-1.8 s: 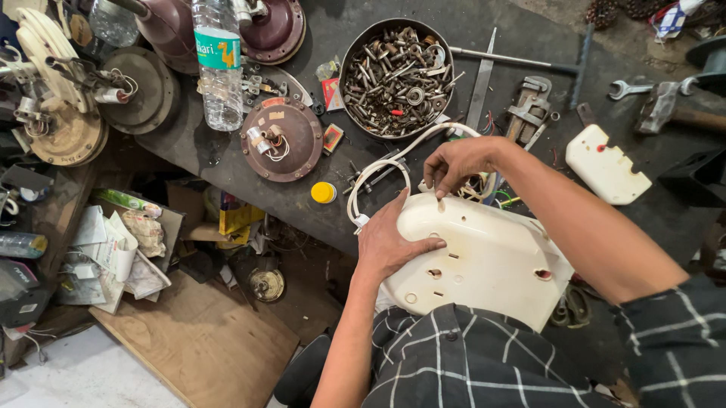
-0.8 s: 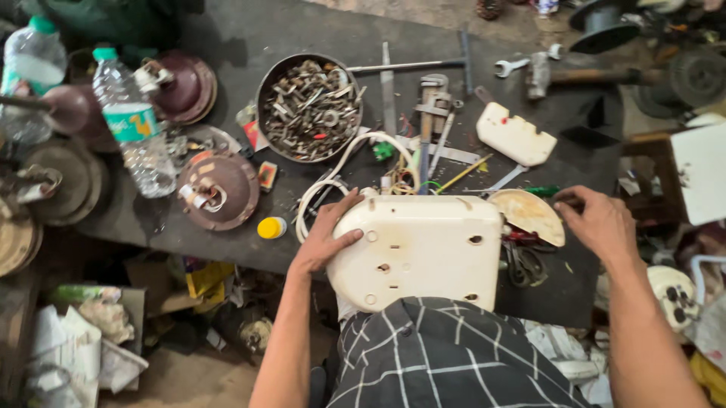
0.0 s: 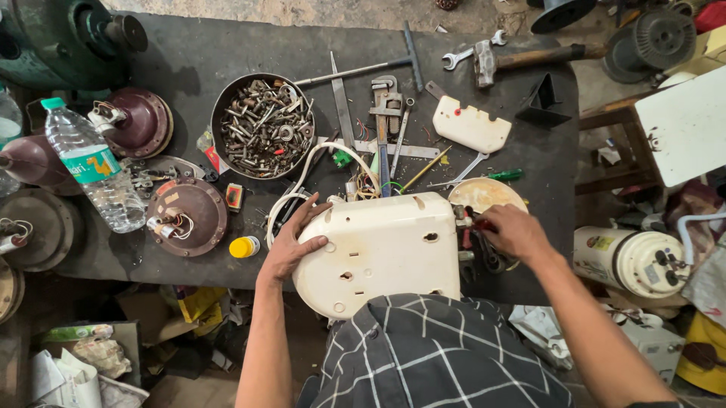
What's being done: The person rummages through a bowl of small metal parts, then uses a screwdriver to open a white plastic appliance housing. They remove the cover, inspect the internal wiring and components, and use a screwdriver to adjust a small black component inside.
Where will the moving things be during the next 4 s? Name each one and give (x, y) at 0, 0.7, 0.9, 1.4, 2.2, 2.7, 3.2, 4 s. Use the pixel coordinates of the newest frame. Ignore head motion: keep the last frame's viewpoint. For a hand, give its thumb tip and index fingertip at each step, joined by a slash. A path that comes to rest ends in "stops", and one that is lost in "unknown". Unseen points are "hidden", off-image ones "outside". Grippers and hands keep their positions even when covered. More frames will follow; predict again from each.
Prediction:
white plastic appliance housing: (378, 254) (379, 252) (378, 251) (379, 250) (379, 250) (374, 253) (362, 256) (358, 255)
green-handled screwdriver: (495, 177) hidden hidden hidden (489, 154) (542, 161) (427, 159) (312, 214)
stained semicircular plastic cover: (488, 196) (488, 171) (488, 170) (489, 167) (460, 155) (456, 161) stops
left hand: (328, 243)/(317, 195) (330, 243)/(318, 194) (329, 242)/(318, 193) (329, 242)/(318, 194) (329, 240)/(318, 192) (325, 243)/(313, 195) (318, 247)/(303, 193) (318, 245)/(303, 191)
right hand: (486, 232)/(482, 220) (522, 187)/(531, 165) (516, 188)/(527, 167) (505, 185)/(512, 166) (481, 158)/(503, 139) (545, 158)/(574, 135) (437, 170)/(437, 152) (319, 221)/(283, 208)

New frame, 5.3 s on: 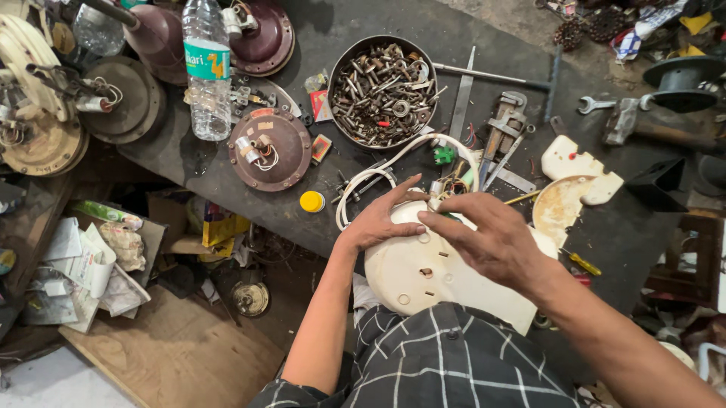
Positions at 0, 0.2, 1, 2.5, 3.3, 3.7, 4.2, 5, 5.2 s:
green-handled screwdriver: (447, 212) hidden hidden (443, 216) (438, 224) (432, 215) (436, 213) (433, 209) (436, 203)
right hand: (445, 233)/(423, 215) (445, 235)/(423, 214) (446, 228)/(428, 203) (441, 231)/(431, 197) (436, 232)/(421, 195) (428, 224)/(422, 191) (432, 226)/(430, 188) (436, 221)/(434, 178) (428, 208)/(431, 171)

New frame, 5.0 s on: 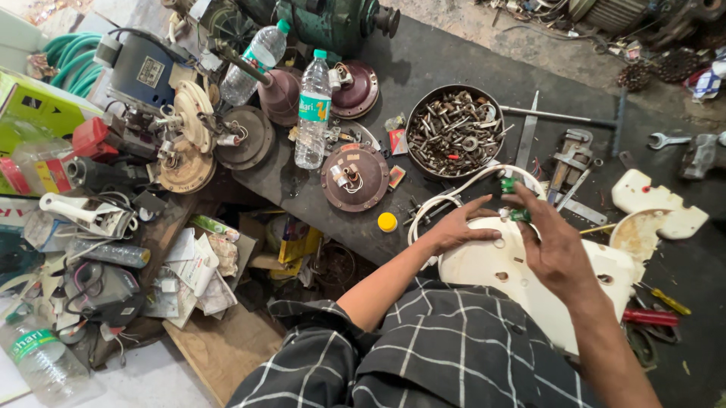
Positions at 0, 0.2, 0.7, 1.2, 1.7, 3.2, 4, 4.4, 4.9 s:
white plastic appliance housing: (533, 280) (533, 280) (531, 277) (536, 268) (538, 263) (537, 265) (535, 266) (533, 272) (531, 276)
green-handled screwdriver: (516, 214) (516, 214) (593, 213) (558, 201) (544, 195) hidden hidden hidden hidden
left hand: (497, 236)/(490, 197) (497, 235)/(488, 196) (499, 238)/(486, 192) (498, 239)/(484, 192) (501, 235)/(485, 190) (496, 237)/(484, 189) (497, 236)/(479, 185) (496, 237)/(479, 189) (504, 247)/(488, 194)
right hand: (518, 226)/(518, 188) (507, 218)/(512, 186) (596, 227)/(627, 195) (556, 223)/(573, 182) (538, 214)/(546, 173) (530, 230)/(517, 193) (515, 210)/(520, 186) (524, 227)/(515, 211) (538, 216)/(521, 208)

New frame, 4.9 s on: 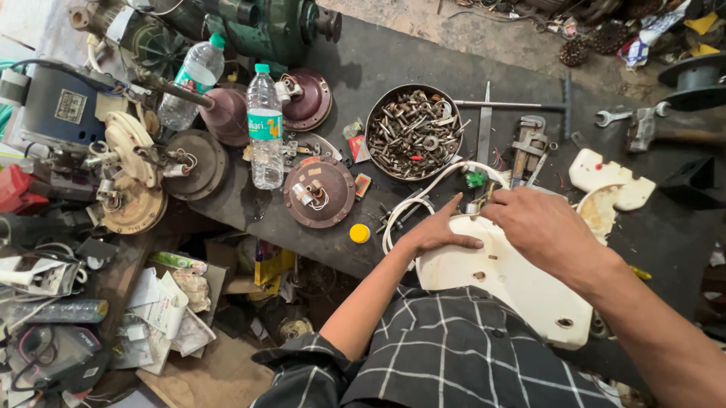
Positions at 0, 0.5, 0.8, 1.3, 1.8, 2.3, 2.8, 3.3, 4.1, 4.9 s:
green-handled screwdriver: hidden hidden hidden hidden (491, 220) (527, 201) (519, 210) stops
left hand: (477, 250)/(455, 195) (478, 249)/(455, 193) (476, 248)/(454, 191) (477, 248)/(453, 192) (478, 249)/(454, 191) (374, 174)/(367, 162) (351, 144)/(351, 138) (336, 144)/(314, 115) (298, 152)/(279, 132) (298, 144)/(289, 122)
right hand: (506, 222)/(489, 215) (498, 228)/(491, 223) (495, 229)/(491, 223) (491, 230)/(489, 224) (495, 227)/(505, 224) (516, 230)/(520, 208) (512, 237)/(513, 216) stops

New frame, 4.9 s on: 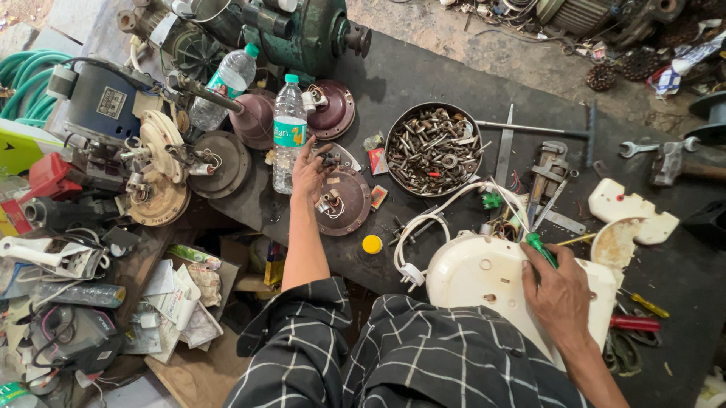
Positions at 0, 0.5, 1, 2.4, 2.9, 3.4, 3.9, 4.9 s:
left hand: (320, 154)/(313, 132) (324, 155)/(308, 127) (327, 157)/(309, 126) (323, 149)/(317, 116) (322, 151)/(316, 124) (325, 152)/(314, 130) (326, 153)/(317, 130) (330, 153)/(326, 129)

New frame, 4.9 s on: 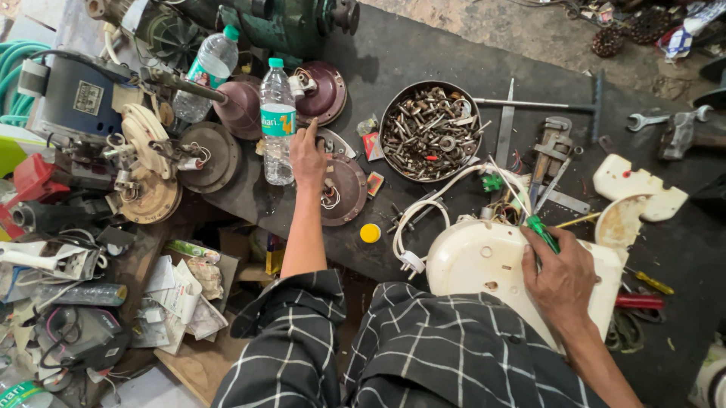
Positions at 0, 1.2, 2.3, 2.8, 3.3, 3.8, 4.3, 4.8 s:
white plastic appliance housing: (523, 281) (524, 289) (522, 287) (523, 288) (520, 288) (521, 289) (518, 287) (521, 297)
green-handled screwdriver: (533, 222) (533, 229) (532, 227) (534, 227) (532, 227) (529, 227) (530, 226) (552, 239)
small orange matchbox: (374, 182) (375, 183) hidden (381, 198) (317, 243) (292, 223) stops
left hand: (321, 142)/(315, 117) (373, 201)/(373, 186) (385, 189)/(382, 164) (373, 210)/(369, 174) (322, 253)/(287, 230) (303, 225)/(258, 236) (434, 279)/(405, 237) (460, 286)/(420, 240)
right hand: (527, 249)/(526, 229) (528, 253)/(528, 235) (527, 252)/(525, 234) (528, 252)/(526, 234) (527, 252)/(525, 234) (526, 252)/(525, 236) (525, 252)/(524, 237) (544, 268)/(547, 245)

